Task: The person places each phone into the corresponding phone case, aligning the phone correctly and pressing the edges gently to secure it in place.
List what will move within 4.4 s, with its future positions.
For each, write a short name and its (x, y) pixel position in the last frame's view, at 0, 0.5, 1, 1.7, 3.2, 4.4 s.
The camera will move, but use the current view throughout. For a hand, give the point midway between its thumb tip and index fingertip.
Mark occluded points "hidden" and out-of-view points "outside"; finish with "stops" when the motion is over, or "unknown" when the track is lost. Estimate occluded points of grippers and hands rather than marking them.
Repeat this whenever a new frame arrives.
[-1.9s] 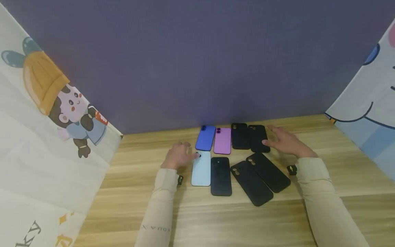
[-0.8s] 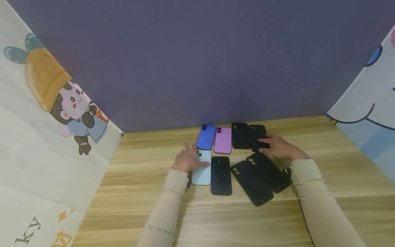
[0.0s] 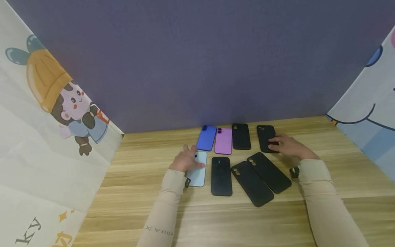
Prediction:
light blue phone: (197, 169) (199, 169) (198, 168) (199, 167) (198, 163) (209, 155)
right hand: (272, 144) (274, 141) (279, 143) (280, 145) (282, 144) (281, 140)

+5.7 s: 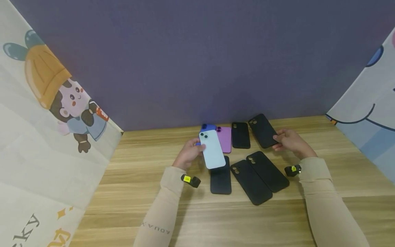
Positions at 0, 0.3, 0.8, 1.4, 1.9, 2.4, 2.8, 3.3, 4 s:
light blue phone: (212, 150) (213, 150) (213, 149) (214, 149) (216, 148) (217, 149) stops
black phone case: (264, 131) (264, 134) (264, 135) (262, 131) (259, 129) (253, 131) (250, 134) (245, 135) (238, 138)
right hand: (279, 135) (278, 137) (277, 134) (273, 136) (270, 137) (266, 139) (261, 137) (257, 137) (250, 142)

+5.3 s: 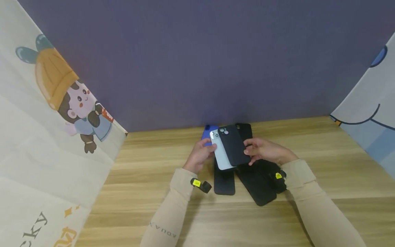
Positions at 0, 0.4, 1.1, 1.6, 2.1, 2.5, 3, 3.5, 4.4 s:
right hand: (246, 149) (246, 150) (244, 154) (243, 154) (243, 154) (242, 151) (240, 154) (242, 151) (241, 160)

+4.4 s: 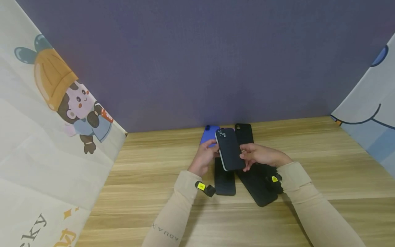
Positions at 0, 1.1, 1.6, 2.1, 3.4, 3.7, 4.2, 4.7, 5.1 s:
light blue phone: (228, 150) (232, 145) (232, 146) (231, 145) (231, 145) (231, 144) (232, 143) stops
left hand: (222, 145) (229, 149) (229, 150) (227, 151) (227, 150) (232, 156) (233, 162) stops
right hand: (242, 157) (246, 152) (245, 153) (244, 153) (242, 150) (243, 149) stops

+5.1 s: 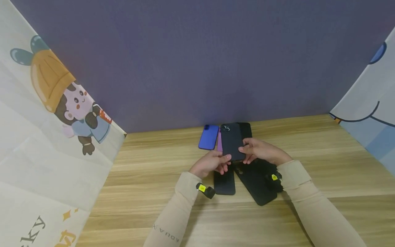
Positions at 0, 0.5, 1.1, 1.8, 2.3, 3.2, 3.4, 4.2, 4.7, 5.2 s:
light blue phone: (233, 142) (239, 144) (243, 148) (243, 149) (243, 148) (235, 159) (234, 161) (232, 164) stops
black phone case: (233, 142) (239, 144) (243, 148) (243, 149) (243, 148) (235, 159) (234, 161) (232, 164) stops
left hand: (233, 162) (236, 165) (239, 170) (240, 171) (240, 171) (228, 147) stops
right hand: (243, 146) (246, 140) (251, 132) (252, 131) (251, 132) (239, 142) (238, 144) (236, 147) stops

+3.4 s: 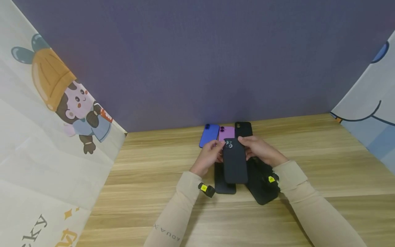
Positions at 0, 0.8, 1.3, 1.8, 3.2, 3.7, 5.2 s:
light blue phone: (235, 161) (233, 163) (233, 164) (235, 164) (234, 161) (232, 158) (234, 148)
black phone case: (235, 161) (233, 163) (233, 164) (235, 164) (234, 161) (232, 158) (234, 148)
right hand: (239, 143) (237, 146) (237, 147) (237, 147) (239, 148) (241, 152) (244, 144)

